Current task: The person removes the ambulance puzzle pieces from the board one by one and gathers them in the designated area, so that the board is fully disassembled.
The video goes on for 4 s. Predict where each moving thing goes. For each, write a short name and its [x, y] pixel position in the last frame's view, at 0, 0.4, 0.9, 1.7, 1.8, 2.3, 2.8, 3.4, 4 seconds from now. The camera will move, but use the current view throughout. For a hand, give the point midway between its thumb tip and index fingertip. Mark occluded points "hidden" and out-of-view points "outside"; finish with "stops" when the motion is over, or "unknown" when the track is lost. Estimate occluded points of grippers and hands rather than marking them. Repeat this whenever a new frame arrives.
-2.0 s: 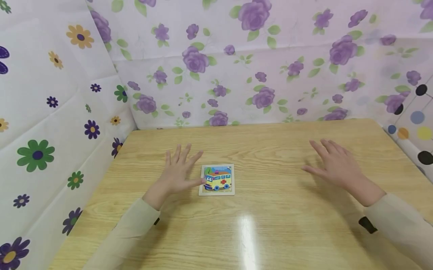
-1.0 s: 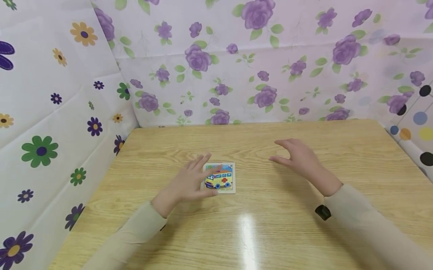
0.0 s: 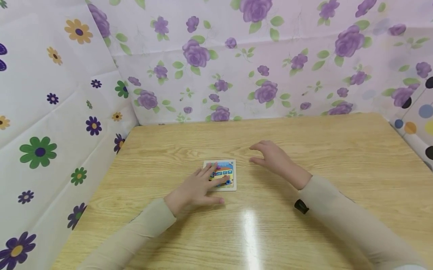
right hand: [247, 154] [241, 157] [236, 163] [229, 164] stops

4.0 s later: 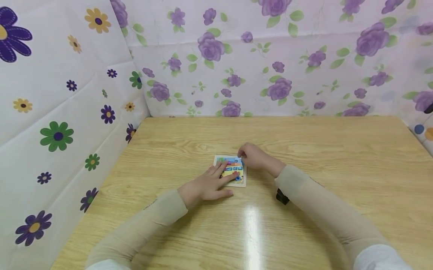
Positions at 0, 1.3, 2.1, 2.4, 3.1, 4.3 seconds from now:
blue and orange corner puzzle piece: [238, 161] [239, 161] [239, 160] [239, 160] [240, 153] [283, 152]
right hand: [238, 157] [238, 156] [237, 156] [237, 155] [238, 149] [281, 147]

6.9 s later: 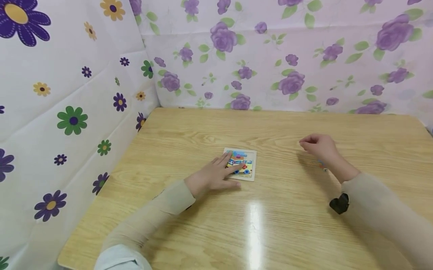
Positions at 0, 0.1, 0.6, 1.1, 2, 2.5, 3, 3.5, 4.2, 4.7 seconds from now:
blue puzzle piece with red spot: [240, 154] [240, 154] [240, 154] [240, 154] [239, 154] [239, 153] [241, 153] [258, 150] [285, 148] [298, 152]
right hand: [295, 142] [289, 141] [257, 143] [242, 152] [242, 152] [240, 152] [242, 151] [259, 148] [287, 145] [298, 149]

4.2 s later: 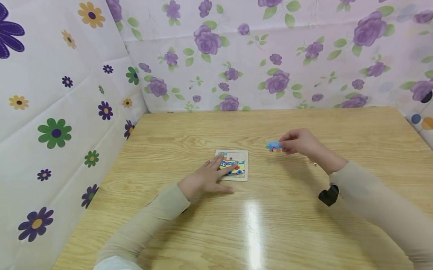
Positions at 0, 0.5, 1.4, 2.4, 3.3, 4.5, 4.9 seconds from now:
blue puzzle piece with red spot: [274, 146] [287, 150] [293, 156] stops
right hand: [275, 143] [287, 146] [292, 152] [292, 155] [292, 152] [268, 137] [258, 138]

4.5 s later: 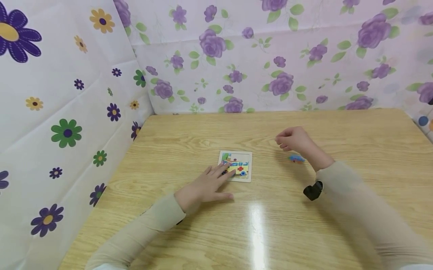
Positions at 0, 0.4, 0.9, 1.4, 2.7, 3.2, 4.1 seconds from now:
right hand: [271, 139] [262, 139] [247, 143] [237, 148] [231, 149] [229, 150] [227, 153]

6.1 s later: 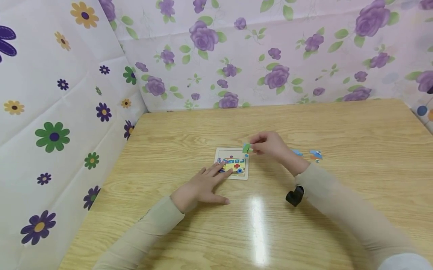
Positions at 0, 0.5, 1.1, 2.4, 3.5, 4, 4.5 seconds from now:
green tree puzzle piece: [247, 149] [261, 145] [271, 151] [274, 152] stops
right hand: [247, 145] [261, 142] [272, 144] [275, 146] [263, 150] [249, 158] [240, 160]

